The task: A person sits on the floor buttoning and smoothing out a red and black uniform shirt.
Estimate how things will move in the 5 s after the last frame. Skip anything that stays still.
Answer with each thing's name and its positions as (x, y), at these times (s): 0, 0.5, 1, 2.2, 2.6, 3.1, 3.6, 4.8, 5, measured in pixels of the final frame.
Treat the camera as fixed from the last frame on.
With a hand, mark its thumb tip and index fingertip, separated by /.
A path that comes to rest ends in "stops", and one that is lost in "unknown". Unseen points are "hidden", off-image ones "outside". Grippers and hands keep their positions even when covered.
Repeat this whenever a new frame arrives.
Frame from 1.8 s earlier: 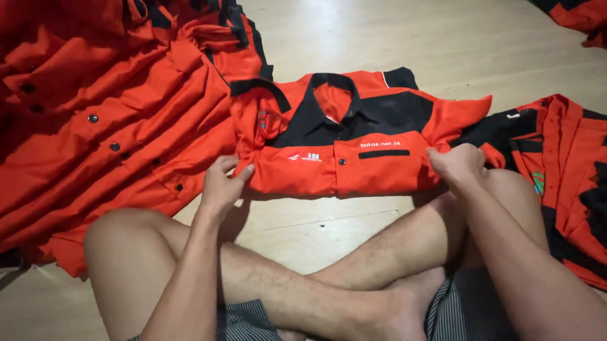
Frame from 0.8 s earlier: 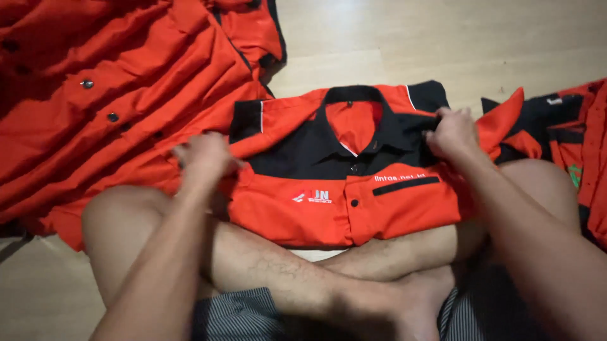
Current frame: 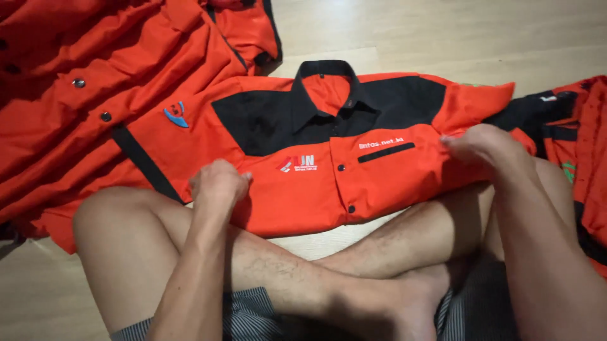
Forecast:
red and black uniform shirt: (340, 163) (335, 144) (337, 156) (340, 172) (338, 170) (314, 161) outside outside outside
left hand: (251, 175)/(224, 177) (219, 150)/(207, 126) (244, 166)/(211, 159) (276, 159)/(248, 149) (282, 172)/(247, 151) (214, 153)/(192, 104) unknown
right hand: (440, 137)/(465, 147) (438, 131)/(460, 119) (420, 120)/(454, 104) (404, 145)/(420, 140) (395, 144)/(418, 126) (382, 101)/(387, 63) outside (427, 120)/(416, 99) (578, 143)/(588, 130)

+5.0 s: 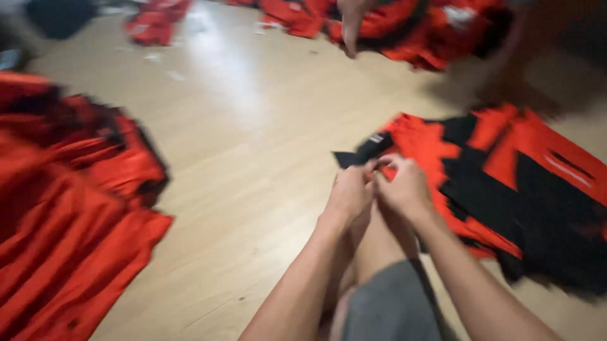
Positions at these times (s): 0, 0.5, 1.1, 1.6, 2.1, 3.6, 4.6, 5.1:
red and black uniform shirt: (545, 189) (545, 189) (438, 217) (296, 251) (307, 233) (243, 210) (246, 234) (231, 228)
left hand: (373, 182)/(378, 171) (497, 231)/(496, 210) (313, 154)/(317, 164) (114, 180)/(149, 190) (187, 223)/(170, 216) (230, 256)/(226, 264) (216, 268)/(204, 278) (172, 269)/(167, 262)
right hand: (376, 174)/(378, 163) (544, 215)/(579, 213) (375, 181)/(374, 116) (186, 236)/(198, 213) (217, 217)/(230, 217) (274, 231)/(288, 211) (238, 238)/(280, 239) (255, 209)/(266, 209)

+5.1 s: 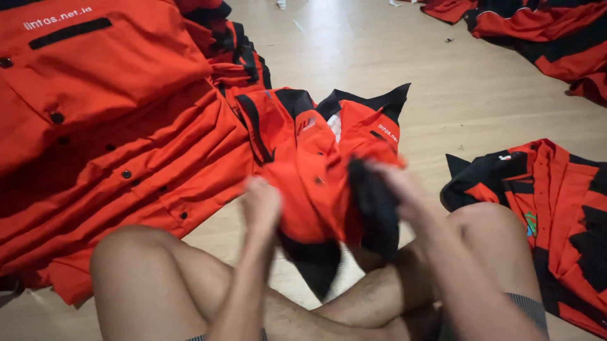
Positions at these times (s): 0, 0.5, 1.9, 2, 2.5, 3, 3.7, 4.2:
red and black uniform shirt: (327, 185) (348, 220) (328, 203) (329, 200) (326, 206) (340, 203) (334, 222) (322, 181)
left hand: (265, 200)/(260, 192) (276, 189)/(255, 186) (269, 186)/(256, 155) (296, 223)/(283, 206) (302, 245)/(268, 218) (208, 194)/(211, 195) (298, 234)/(298, 181) (297, 165)/(280, 131)
right hand: (378, 178)/(383, 181) (401, 182)/(429, 205) (383, 188)/(396, 182) (376, 194)/(393, 180) (356, 237)/(376, 209) (439, 199)/(449, 198) (372, 206)/(387, 192) (360, 141)/(365, 118)

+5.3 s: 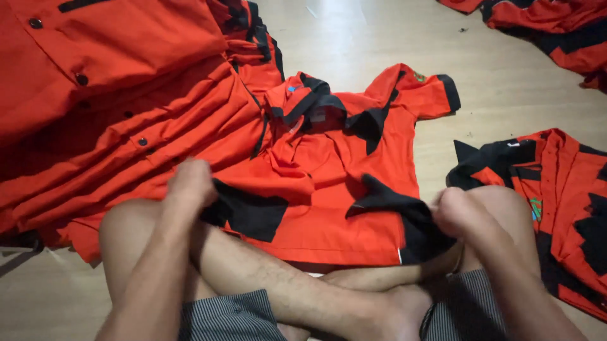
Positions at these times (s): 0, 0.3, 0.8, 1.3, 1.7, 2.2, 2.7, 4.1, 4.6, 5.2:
left hand: (205, 195)/(208, 183) (319, 218)/(298, 193) (281, 209)/(274, 194) (301, 202)/(294, 203) (299, 214)/(299, 209) (325, 190)/(324, 180) (327, 221)/(332, 215) (335, 193)/(337, 188) (332, 203)/(332, 201) (332, 214)/(330, 208)
right hand: (423, 212)/(436, 212) (345, 230)/(357, 202) (371, 196)/(371, 184) (329, 203)/(341, 198) (354, 205)/(354, 204) (343, 179)/(344, 176) (340, 216)/(340, 213) (340, 199)/(348, 192) (337, 207)/(337, 200) (335, 212)/(339, 206)

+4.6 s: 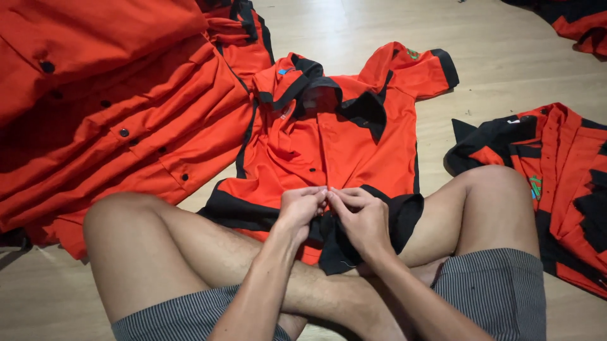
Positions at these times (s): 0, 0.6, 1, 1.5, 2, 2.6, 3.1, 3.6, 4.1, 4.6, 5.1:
left hand: (326, 191)/(327, 188) (326, 202)/(325, 195) (329, 200)/(327, 194) (331, 180)/(330, 173) (331, 196)/(329, 193) (332, 207)/(331, 202) (329, 204)/(330, 201) (336, 209)/(337, 206) (317, 176)/(318, 176) (329, 141)/(333, 139) (337, 142)/(336, 139)
right hand: (330, 195)/(330, 188) (329, 200)/(333, 194) (335, 198)/(336, 194) (339, 181)/(337, 176) (334, 204)/(333, 197) (339, 207)/(339, 209) (341, 204)/(337, 206) (327, 179)/(340, 178) (339, 167)/(338, 169) (344, 136)/(347, 133) (340, 148)/(343, 142)

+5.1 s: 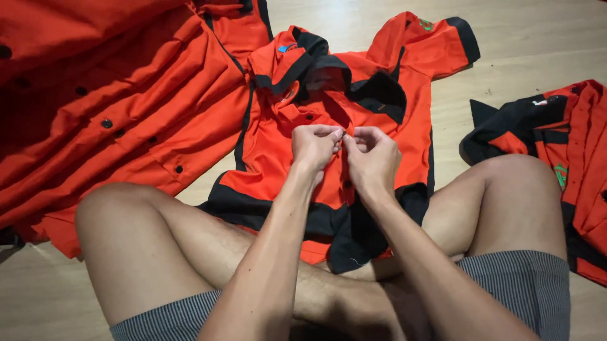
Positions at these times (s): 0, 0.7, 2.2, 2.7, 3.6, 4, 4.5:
red and black uniform shirt: (340, 152) (337, 151) (332, 153) (332, 153) (331, 154) (333, 157) (331, 175)
left hand: (342, 132)/(341, 128) (338, 156)/(337, 151) (338, 165)/(332, 161) (335, 173)/(332, 166) (330, 175)/(335, 175) (330, 180)/(337, 182) (269, 200)/(264, 190)
right hand: (346, 140)/(350, 133) (338, 161)/(339, 157) (337, 175)/(341, 167) (342, 173)/(343, 168) (338, 176)/(342, 170) (342, 179)/(340, 175) (356, 223)/(365, 199)

